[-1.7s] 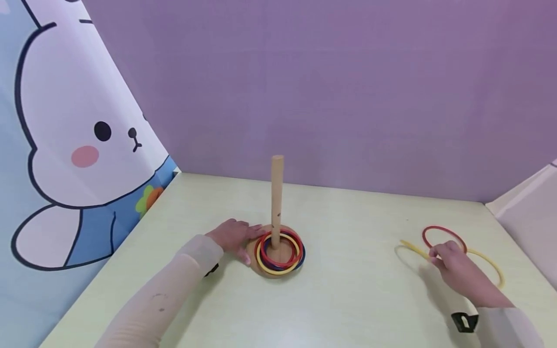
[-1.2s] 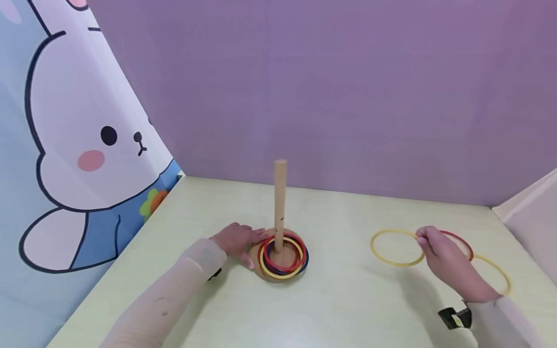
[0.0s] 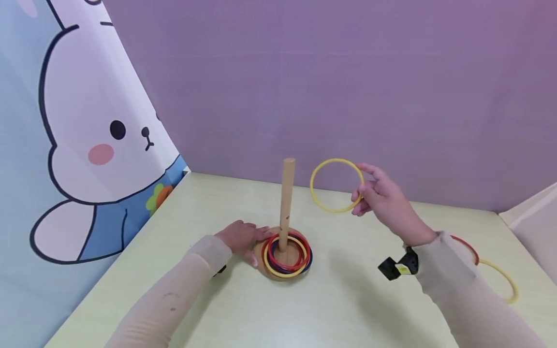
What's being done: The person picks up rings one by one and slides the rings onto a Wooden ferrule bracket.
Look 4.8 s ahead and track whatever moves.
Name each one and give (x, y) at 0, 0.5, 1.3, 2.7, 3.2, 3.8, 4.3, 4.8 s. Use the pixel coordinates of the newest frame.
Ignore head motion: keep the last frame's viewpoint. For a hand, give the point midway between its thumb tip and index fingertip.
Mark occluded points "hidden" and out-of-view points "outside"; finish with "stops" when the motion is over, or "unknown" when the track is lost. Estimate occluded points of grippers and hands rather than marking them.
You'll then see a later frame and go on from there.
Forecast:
yellow plastic ring: (337, 186) (324, 159) (296, 175) (290, 248) (291, 251) (295, 246) stops
right hand: (355, 175) (349, 152) (316, 175) (307, 247) (309, 250) (372, 241) (430, 243) (459, 258)

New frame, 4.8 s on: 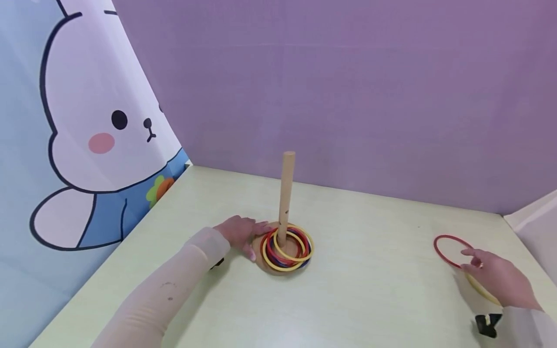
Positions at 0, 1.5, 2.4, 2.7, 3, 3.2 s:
red plastic ring: (456, 252) (451, 256) (380, 239) (354, 242) (335, 230) (334, 217)
right hand: (461, 261) (450, 270) (392, 229) (363, 225) (345, 209) (346, 197)

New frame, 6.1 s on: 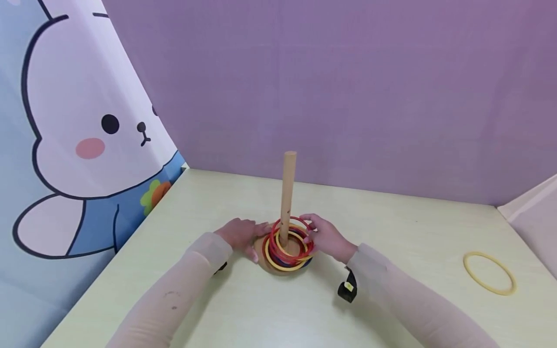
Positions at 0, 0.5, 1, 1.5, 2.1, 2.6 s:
red plastic ring: (292, 238) (292, 239) (286, 250) stops
right hand: (303, 228) (303, 228) (304, 238) (343, 246) (405, 266) unknown

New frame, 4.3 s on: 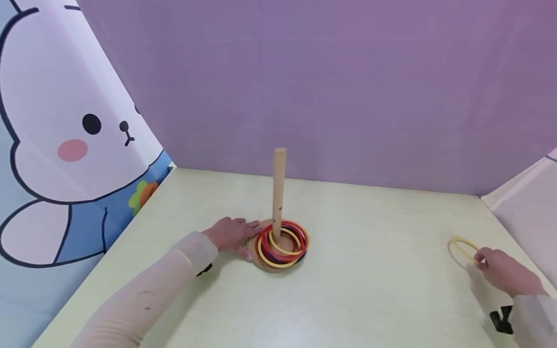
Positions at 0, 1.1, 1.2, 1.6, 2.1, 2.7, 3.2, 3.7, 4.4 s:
yellow plastic ring: (473, 254) (372, 232) (359, 228) (320, 230) (317, 191) (297, 152) (289, 179) (288, 211) (289, 236)
right hand: (476, 264) (390, 227) (377, 222) (341, 221) (342, 185) (321, 157) (310, 184) (306, 215) (305, 236)

